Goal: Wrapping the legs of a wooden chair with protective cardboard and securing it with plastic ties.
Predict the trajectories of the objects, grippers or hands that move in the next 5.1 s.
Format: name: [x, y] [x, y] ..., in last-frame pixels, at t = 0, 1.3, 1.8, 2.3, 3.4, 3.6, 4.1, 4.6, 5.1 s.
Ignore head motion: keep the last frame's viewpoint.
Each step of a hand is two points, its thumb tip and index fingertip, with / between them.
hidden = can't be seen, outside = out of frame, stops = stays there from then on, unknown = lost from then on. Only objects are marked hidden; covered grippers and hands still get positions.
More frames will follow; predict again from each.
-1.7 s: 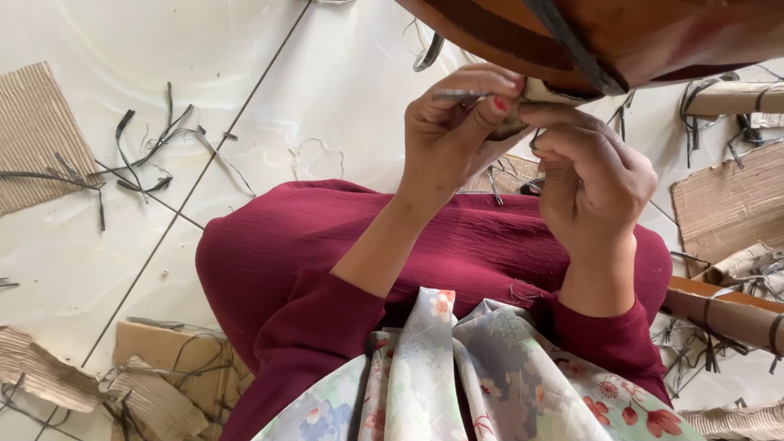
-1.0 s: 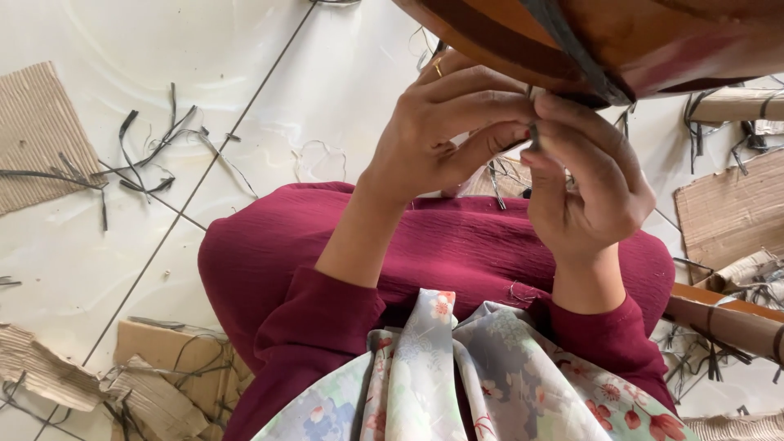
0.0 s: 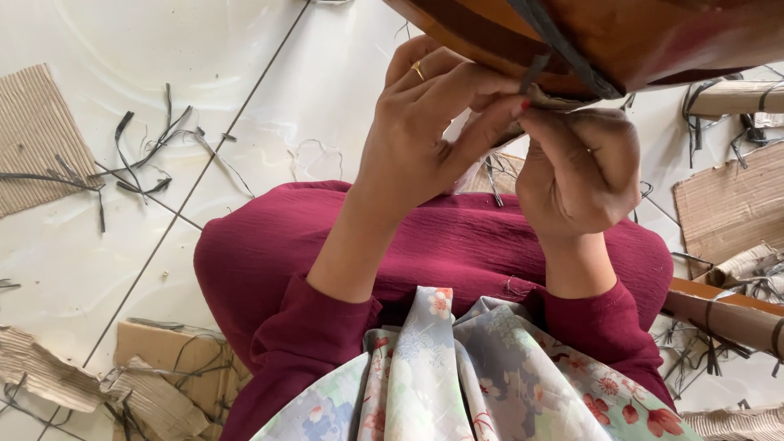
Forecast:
black plastic tie: [529, 83] [528, 107] [535, 104] stops
black plastic tie: hidden hidden hidden hidden [538, 201] [548, 191] [551, 117] [565, 118] [549, 113]
cardboard leg wrap: [539, 105] [539, 105] [539, 105] [539, 105] [539, 105] [539, 105] [505, 126] [517, 127] [501, 129]
left hand: [517, 102]/[514, 92] [499, 83]/[451, 77] [483, 274]/[494, 250] [468, 292]/[480, 236] [512, 224]/[498, 214] [487, 177]/[450, 131] [482, 108]/[464, 96] [494, 129]/[491, 104] [481, 107]/[433, 120]
right hand: [541, 110]/[530, 113] [564, 122]/[592, 143] [584, 188]/[582, 170] [504, 142]/[515, 125] [554, 214]/[555, 215] [551, 181]/[549, 186] [577, 117]/[579, 114] [575, 127]/[565, 111] [548, 123]/[573, 110]

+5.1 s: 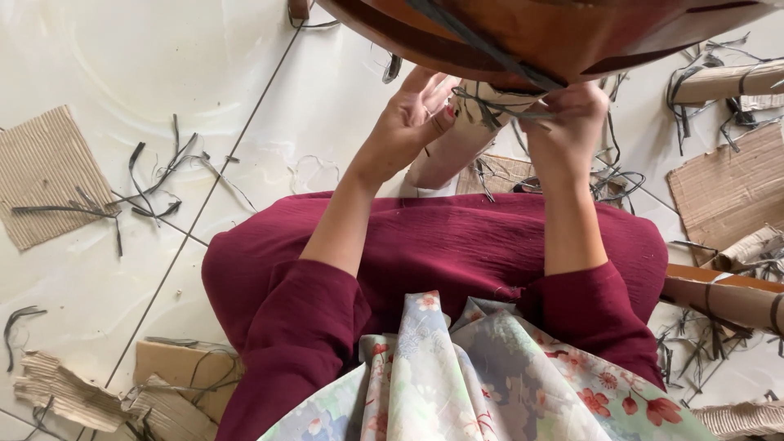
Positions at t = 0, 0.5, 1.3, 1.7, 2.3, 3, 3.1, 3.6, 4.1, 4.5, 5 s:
black plastic tie: [521, 114] [518, 109] [472, 131] [471, 147] [457, 171] [465, 125] [462, 119] [461, 123] [447, 123] [459, 112] [458, 113]
cardboard leg wrap: [466, 130] [463, 130] [473, 111] stops
left hand: [453, 113]/[412, 129] [456, 105]/[455, 82] [456, 132]/[456, 123] [469, 163]/[464, 159] [477, 151]/[492, 148] [467, 134]/[462, 101] [466, 129]/[462, 98] [469, 150]/[464, 137] [400, 97]/[413, 101] [420, 66]/[432, 69] [441, 114]/[451, 85]
right hand: [525, 123]/[545, 109] [534, 106]/[544, 97] [482, 134]/[492, 146] [477, 152]/[483, 158] [450, 187]/[451, 183] [496, 141]/[473, 141] [488, 138]/[474, 135] [472, 146]/[466, 149] [461, 152]/[463, 160] [489, 160]/[464, 164] [477, 166]/[462, 180]

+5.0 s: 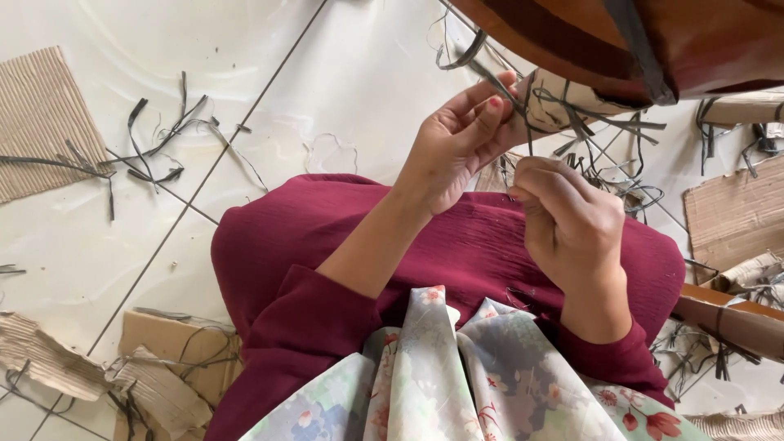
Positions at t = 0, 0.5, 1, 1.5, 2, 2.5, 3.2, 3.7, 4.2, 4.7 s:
black plastic tie: [521, 113] [527, 129] [522, 121] [519, 116] [511, 115] [516, 117] [525, 134] stops
left hand: [498, 110]/[509, 80] [512, 135]/[518, 119] [518, 148]/[518, 133] [517, 141]/[517, 100] [510, 145]/[466, 78] [502, 125]/[463, 90] [480, 138]/[460, 127] [476, 284]/[477, 244] [476, 290]/[481, 257] [488, 277]/[488, 237]
right hand: [537, 173]/[518, 186] [534, 174]/[514, 190] [524, 135]/[524, 139] [535, 127]/[523, 128] [544, 128]/[521, 129] [527, 138]/[517, 144] [592, 146]/[612, 134] [490, 191]/[514, 179] [491, 193]/[499, 191] [577, 204]/[574, 206]

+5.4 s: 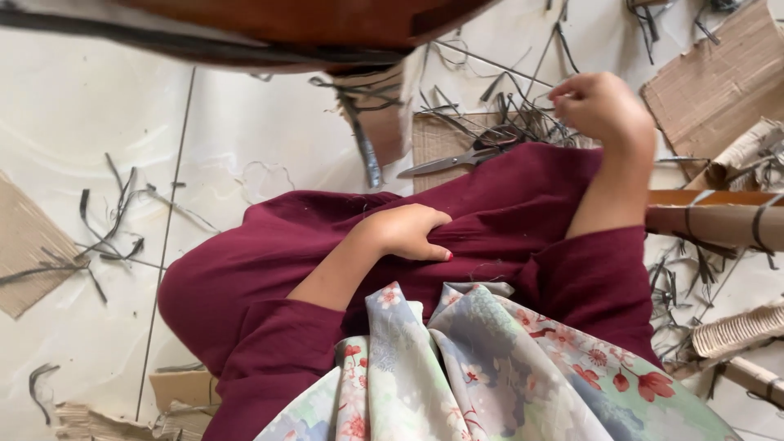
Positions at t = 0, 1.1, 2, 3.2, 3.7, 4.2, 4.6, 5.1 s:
black plastic tie: hidden [440, 135] [340, 204] [427, 77] [340, 88] [389, 149] [383, 165] [352, 135]
tangle of black plastic ties: [527, 123] [502, 130] [438, 151] [447, 154] stops
left hand: [449, 256]/[442, 242] [437, 129]/[451, 128] [372, 169]/[391, 152] [330, 85]/[347, 127] [301, 89]/[293, 66] [386, 167]/[378, 160] [383, 160]/[394, 164] [359, 141]/[354, 136]
right hand: [559, 107]/[550, 105] [423, 184]/[423, 193] [460, 159]/[452, 136] [428, 79]/[420, 79] [420, 87]/[406, 81] [399, 139]/[400, 143] [382, 178]/[390, 181] [379, 151]/[376, 157]

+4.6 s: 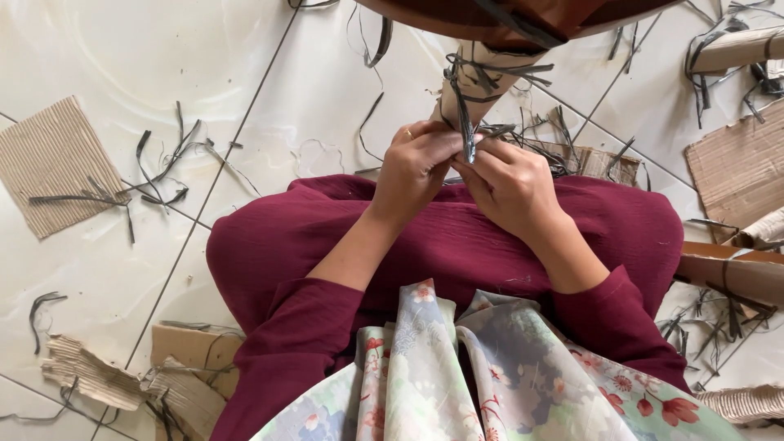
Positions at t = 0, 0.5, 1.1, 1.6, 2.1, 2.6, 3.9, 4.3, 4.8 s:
black plastic tie: [461, 149] [436, 118] [437, 127] [431, 124] [447, 116] [446, 119] [441, 113] [431, 110] [434, 104]
left hand: [460, 145]/[471, 151] [438, 126]/[434, 120] [429, 136]/[447, 142] [385, 96]/[407, 111] [378, 56]/[394, 77] [430, 117]/[434, 117] [434, 116]/[435, 113] [432, 131]/[435, 111] [429, 120]/[433, 118]
right hand: [459, 160]/[465, 164] [459, 137]/[454, 142] [455, 145]/[439, 139] [439, 148]/[450, 149] [455, 149]/[458, 157] [432, 166]/[440, 173] [394, 147]/[401, 159] [387, 143]/[393, 138] [427, 120]/[422, 125]

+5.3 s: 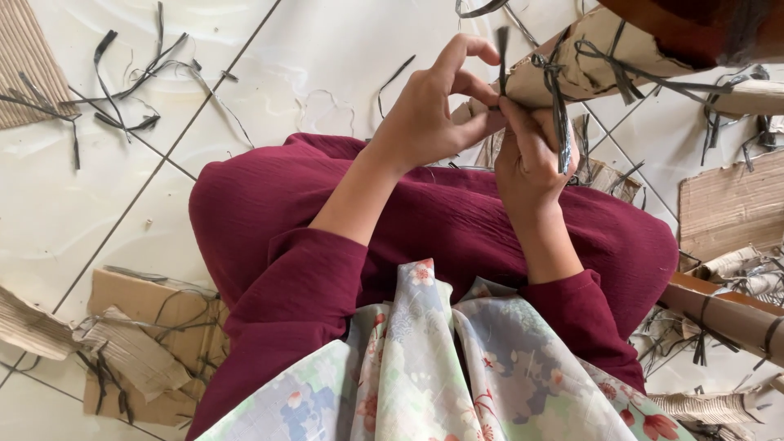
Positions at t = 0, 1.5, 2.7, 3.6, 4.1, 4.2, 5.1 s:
black plastic tie: [503, 83] [501, 98] [493, 103] stops
scissors: hidden hidden hidden [508, 171] [467, 163] stops
tangle of black plastic ties: [574, 163] [574, 163] [574, 163] [552, 140] [568, 127] stops
left hand: [507, 123]/[493, 70] [489, 117]/[464, 83] [475, 116]/[460, 114] [458, 276]/[457, 279] [466, 274]/[471, 294] [473, 290]/[478, 301] [478, 286]/[474, 283]
right hand: [526, 110]/[503, 97] [512, 113]/[509, 108] [626, 172]/[616, 174] [528, 176]/[582, 150] [583, 161]/[602, 131] [637, 169]/[645, 152] [602, 155]/[594, 160]

